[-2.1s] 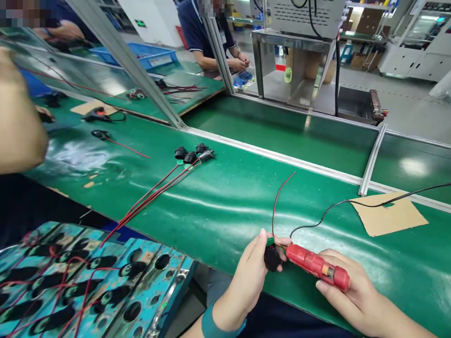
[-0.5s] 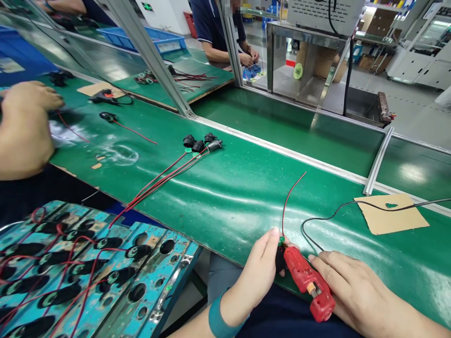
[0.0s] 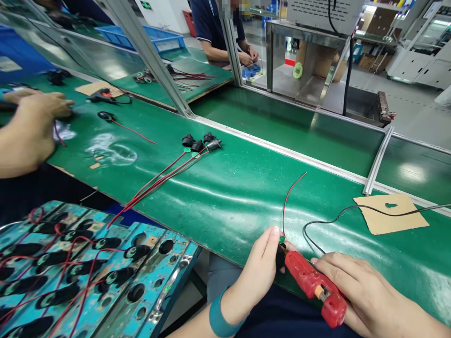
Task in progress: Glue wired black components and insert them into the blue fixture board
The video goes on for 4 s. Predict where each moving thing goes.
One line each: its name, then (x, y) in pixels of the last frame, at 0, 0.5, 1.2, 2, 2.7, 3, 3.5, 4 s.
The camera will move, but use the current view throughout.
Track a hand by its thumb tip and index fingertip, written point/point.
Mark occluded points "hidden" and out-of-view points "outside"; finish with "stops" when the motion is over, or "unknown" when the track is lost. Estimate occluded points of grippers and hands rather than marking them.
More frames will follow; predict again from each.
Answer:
red hot glue gun: (314, 284) (319, 281) (315, 274) (315, 274) (393, 248) (409, 254) (445, 268) (445, 268)
black component with red wire: (280, 256) (283, 256) (286, 255) (286, 256) (284, 252) (286, 252) (285, 274) (295, 276)
left hand: (281, 226)/(291, 246) (281, 227)/(289, 241) (284, 228)/(290, 244) (286, 229)/(291, 245) (282, 227)/(288, 239) (284, 228)/(289, 238) (287, 247)/(292, 256) (298, 259)/(302, 272)
right hand: (327, 292)/(310, 267) (330, 291)/(314, 266) (330, 281)/(313, 260) (332, 283)/(316, 257) (396, 262)/(392, 248) unknown

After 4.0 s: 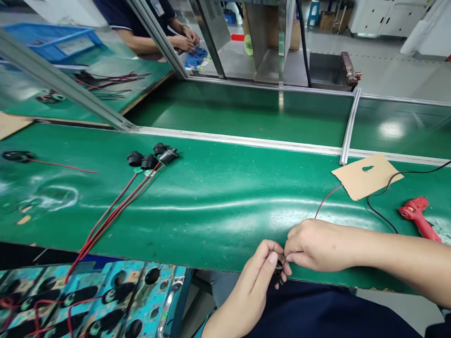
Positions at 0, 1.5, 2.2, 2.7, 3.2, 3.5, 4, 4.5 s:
black component with red wire: (278, 269) (280, 270) (279, 265) (281, 261) (277, 264) (266, 260) (271, 262) (275, 263)
left hand: (277, 252)/(285, 263) (278, 265)/(288, 270) (278, 262)/(284, 257) (280, 259)/(283, 249) (275, 262)/(276, 249) (264, 255)/(268, 246) (270, 265)/(273, 249) (273, 265)/(277, 251)
right hand: (290, 260)/(294, 274) (291, 288)/(296, 285) (299, 263)/(300, 271) (307, 272)/(294, 264) (301, 260)/(292, 269) (329, 245)/(323, 249) (289, 263)/(290, 268) (288, 264)/(293, 277)

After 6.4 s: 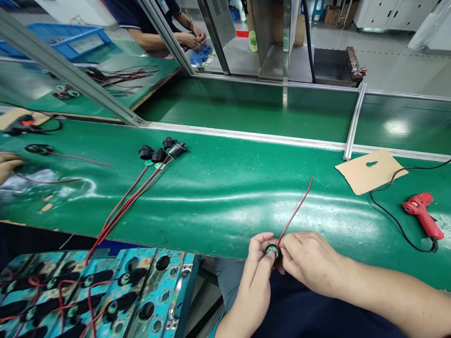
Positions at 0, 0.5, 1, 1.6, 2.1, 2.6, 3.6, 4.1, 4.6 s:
black component with red wire: (272, 253) (273, 260) (271, 255) (274, 251) (278, 251) (280, 253) (278, 255) (260, 252) (234, 250)
left hand: (271, 248)/(272, 237) (270, 252)/(278, 238) (268, 251)/(268, 231) (273, 247)/(269, 229) (277, 250)/(271, 228) (280, 255)/(272, 230) (271, 248)/(277, 230) (259, 246)/(261, 231) (235, 248)/(247, 234)
right hand: (284, 251)/(283, 261) (278, 259)/(280, 255) (274, 257)/(280, 253) (280, 256)/(283, 253) (288, 256)/(287, 257) (295, 256)/(302, 264) (281, 250)/(287, 251) unknown

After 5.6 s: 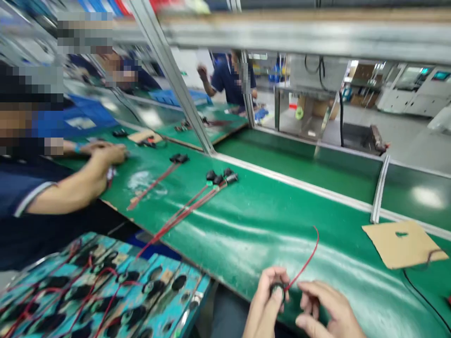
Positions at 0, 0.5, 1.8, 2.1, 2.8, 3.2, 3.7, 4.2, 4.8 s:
black component with red wire: (278, 291) (269, 288) (273, 300) (257, 326) outside outside outside outside (90, 337)
left hand: (275, 288)/(284, 275) (272, 279)/(274, 266) (276, 293)/(286, 295) (265, 310)/(269, 295) outside outside outside outside outside
right hand: (298, 318)/(293, 290) (297, 306)/(295, 289) (313, 289)/(311, 297) (308, 288)/(306, 287) unknown

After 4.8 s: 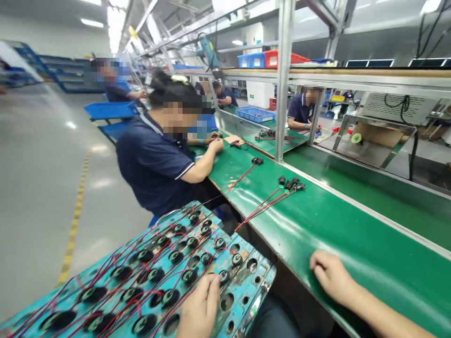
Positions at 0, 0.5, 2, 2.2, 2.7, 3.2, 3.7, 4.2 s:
black component with red wire: (300, 187) (300, 187) (368, 288) (357, 299) (380, 337) (381, 337) (383, 332) (393, 327)
left hand: (217, 282)/(222, 285) (285, 182)/(288, 175) unknown
right hand: (320, 270)/(314, 275) (348, 258)/(346, 262) (398, 302)/(390, 274) (387, 313)/(378, 292) (431, 335)/(417, 333) (421, 317)/(419, 329) (422, 312)/(422, 329) (435, 309)/(434, 334)

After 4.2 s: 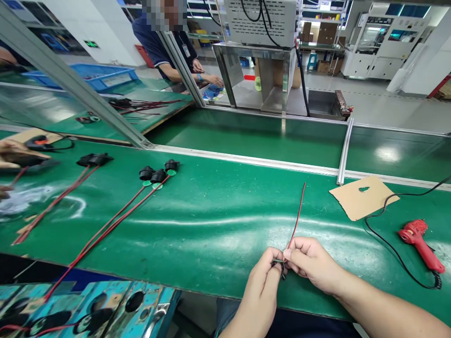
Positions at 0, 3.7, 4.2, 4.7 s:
red hot glue gun: (417, 239) hidden (370, 211) (373, 218)
black component with red wire: (280, 266) (275, 252) (276, 250) (277, 248)
left hand: (280, 259)/(287, 270) (269, 242)/(280, 245) unknown

